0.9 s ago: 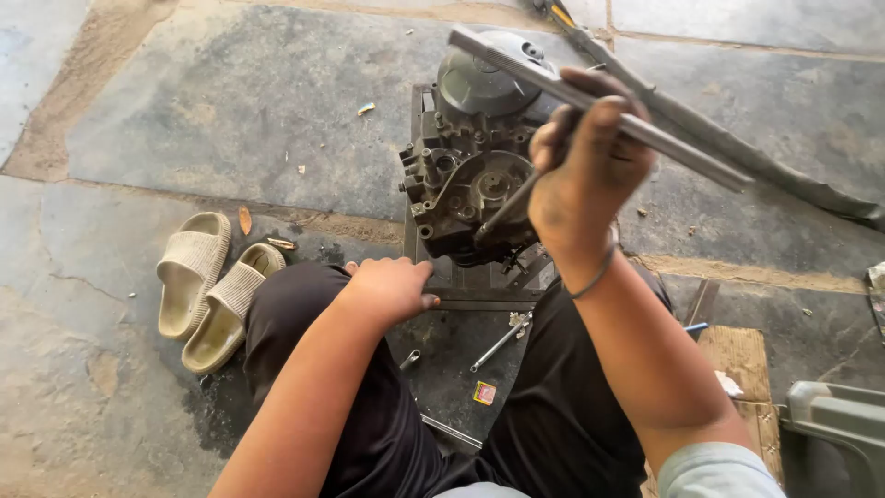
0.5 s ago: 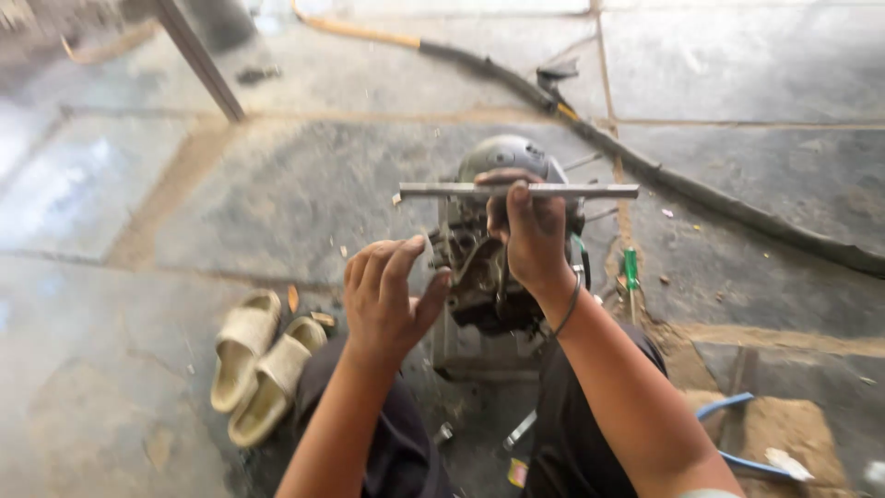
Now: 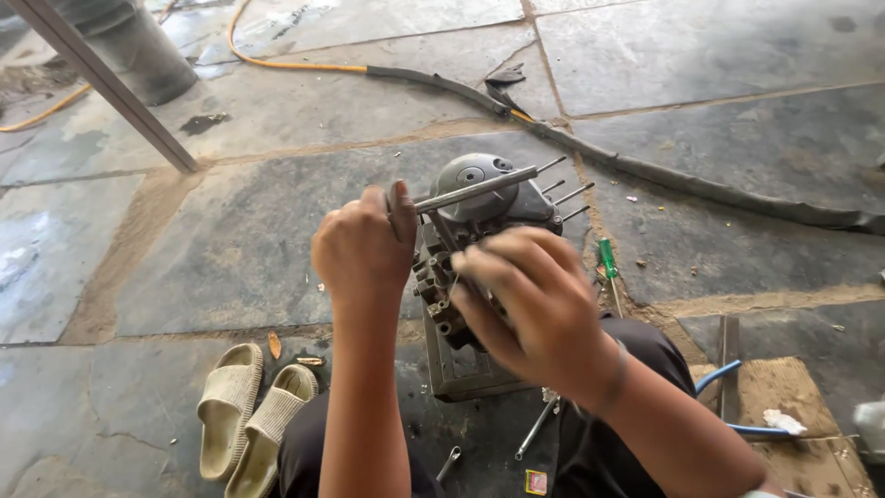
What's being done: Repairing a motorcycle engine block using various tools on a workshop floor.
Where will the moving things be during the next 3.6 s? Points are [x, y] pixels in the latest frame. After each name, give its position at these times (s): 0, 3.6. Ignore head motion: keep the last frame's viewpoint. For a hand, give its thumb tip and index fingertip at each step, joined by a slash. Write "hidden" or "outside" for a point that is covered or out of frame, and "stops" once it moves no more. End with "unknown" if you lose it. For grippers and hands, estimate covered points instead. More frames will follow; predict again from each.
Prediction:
steel T-handle socket wrench: [434, 212] [474, 218]
left hand: [397, 184]/[382, 220] [490, 228]/[432, 261]
right hand: [459, 287]/[462, 257] [477, 157]/[494, 159]

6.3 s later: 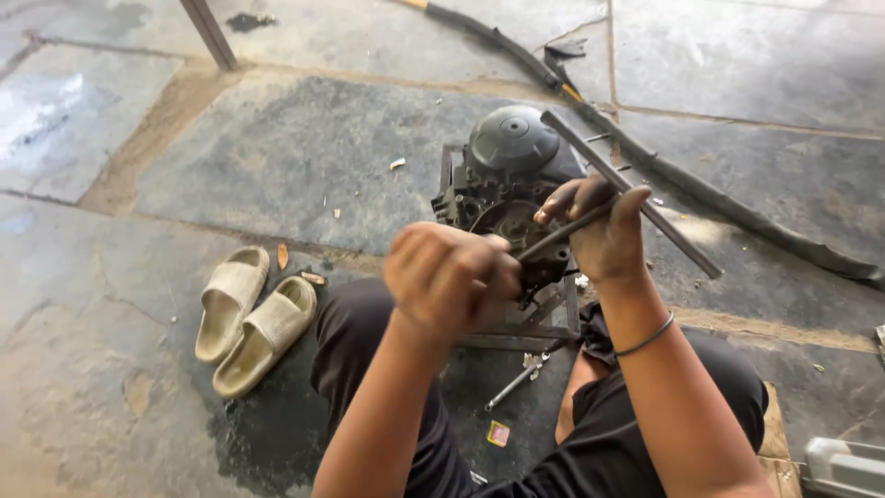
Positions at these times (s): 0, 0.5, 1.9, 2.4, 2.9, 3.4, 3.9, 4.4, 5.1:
steel T-handle socket wrench: [622, 198] [540, 227] [555, 183] [562, 183] [581, 186] [566, 176] [591, 189] [644, 164] [635, 163]
left hand: [511, 251]/[499, 247] [522, 218]/[512, 202] [528, 245]/[533, 224] [539, 231]/[542, 216] [535, 251]/[547, 228] [535, 235]/[534, 221] [540, 260]/[542, 226] [532, 241]/[554, 205] [531, 227]/[531, 214]
right hand: [643, 196]/[575, 208] [551, 226]/[524, 219] [587, 169]/[554, 204] [530, 198]/[580, 171] [607, 195]/[565, 195] [565, 182]/[562, 173] [601, 192]/[559, 198] [674, 138]/[610, 166] [643, 182]/[599, 158]

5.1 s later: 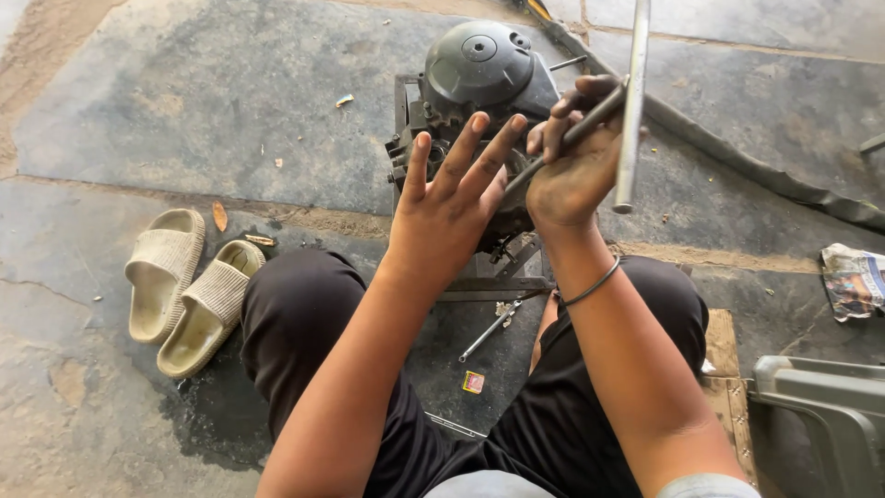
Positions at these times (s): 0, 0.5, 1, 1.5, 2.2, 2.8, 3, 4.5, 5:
steel T-handle socket wrench: [625, 94] [604, 142] [636, 140] [636, 131] [529, 118] [470, 115] [475, 98] [563, 123] [592, 121]
left hand: [499, 178]/[498, 162] [495, 180]/[492, 150] [483, 199]/[504, 157] [502, 211]/[504, 166] [477, 196]/[485, 169] [467, 195]/[476, 185] [474, 190]/[474, 172] [502, 198]/[507, 174] [514, 203]/[505, 176]
right hand: [634, 119]/[581, 88] [517, 134]/[515, 119] [540, 130]/[527, 136] [546, 121]/[528, 138] [483, 141]/[480, 133] [471, 156]/[468, 141] [471, 154]/[467, 137] [512, 137]/[509, 121] [523, 136]/[517, 123]

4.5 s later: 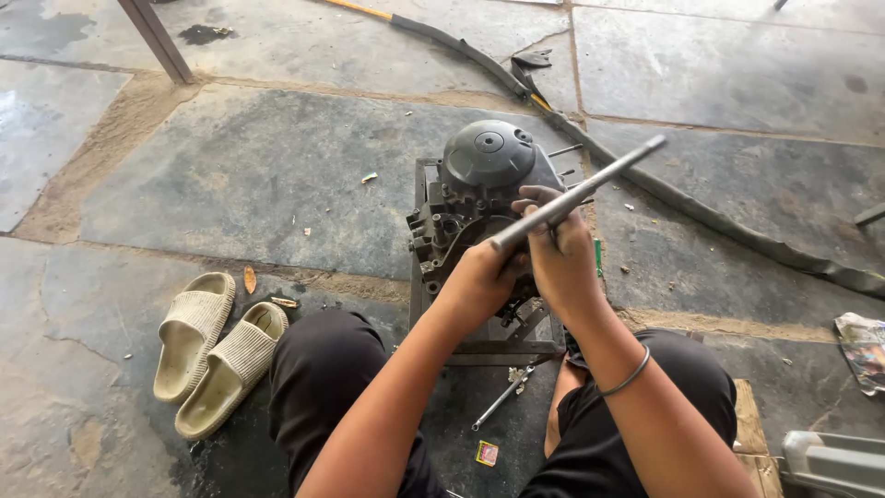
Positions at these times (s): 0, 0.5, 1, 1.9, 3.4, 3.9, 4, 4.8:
steel T-handle socket wrench: [574, 198] [599, 197] [571, 216] [565, 166] [545, 187] [598, 215] [598, 216] [641, 230]
left hand: [521, 260]/[526, 239] [533, 265]/[524, 242] [514, 271]/[523, 253] [518, 251]/[503, 238] [488, 253]/[458, 241] [469, 300]/[486, 287] [471, 300]/[486, 291] [441, 246]/[449, 248]
right hand: [531, 209]/[527, 196] [540, 209]/[534, 198] [522, 211]/[518, 197] [509, 202]/[521, 183] [520, 205]/[514, 204] [624, 189]/[595, 182] [618, 183]/[594, 181] [670, 205]/[636, 202]

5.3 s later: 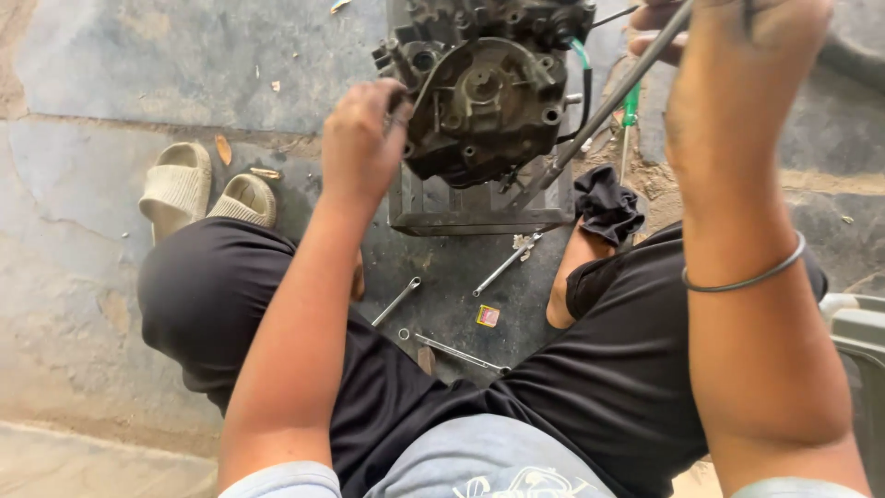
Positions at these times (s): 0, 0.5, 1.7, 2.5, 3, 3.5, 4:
steel T-handle socket wrench: [664, 39] [624, 60] [627, 116] [570, 48] outside outside outside
left hand: [409, 115]/[400, 94] [440, 138]/[444, 115] [490, 216]/[489, 163] [556, 100]/[561, 68] [542, 114]/[542, 94] [439, 22]/outside [463, 14]/[454, 34]
right hand: outside outside [635, 106]/[636, 132] outside/[606, 16] [581, 10]/[569, 17] [499, 37]/[492, 21] [635, 148]/[622, 111]

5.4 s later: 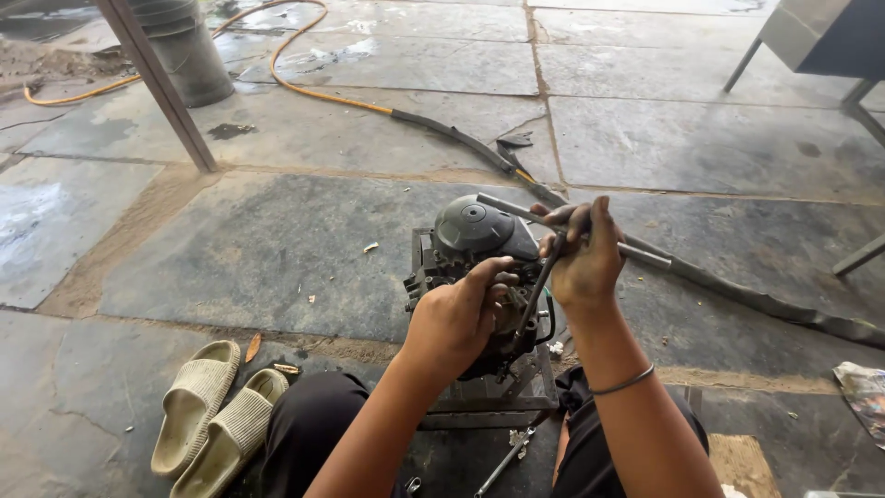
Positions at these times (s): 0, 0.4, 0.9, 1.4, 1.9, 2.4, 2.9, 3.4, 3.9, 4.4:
steel T-handle socket wrench: [567, 232] [547, 245] [559, 242] [562, 248] [560, 252] [524, 247] [570, 252] [558, 258] [533, 292] [529, 285]
left hand: [494, 298]/[503, 255] [430, 254]/[447, 271] [423, 276]/[444, 246] [442, 233]/[409, 206] [530, 276]/[519, 228] [505, 266]/[472, 221] [513, 285]/[517, 239] [501, 288]/[508, 256] [499, 293]/[470, 301] [492, 294]/[483, 289]
right hand: [613, 200]/[580, 235] [590, 209]/[559, 246] [602, 212]/[572, 253] [609, 216]/[575, 258] [608, 224]/[575, 265] [483, 402]/[500, 350] [558, 257]/[623, 295] [549, 265]/[613, 302] [520, 300]/[593, 325] [513, 291]/[590, 307]

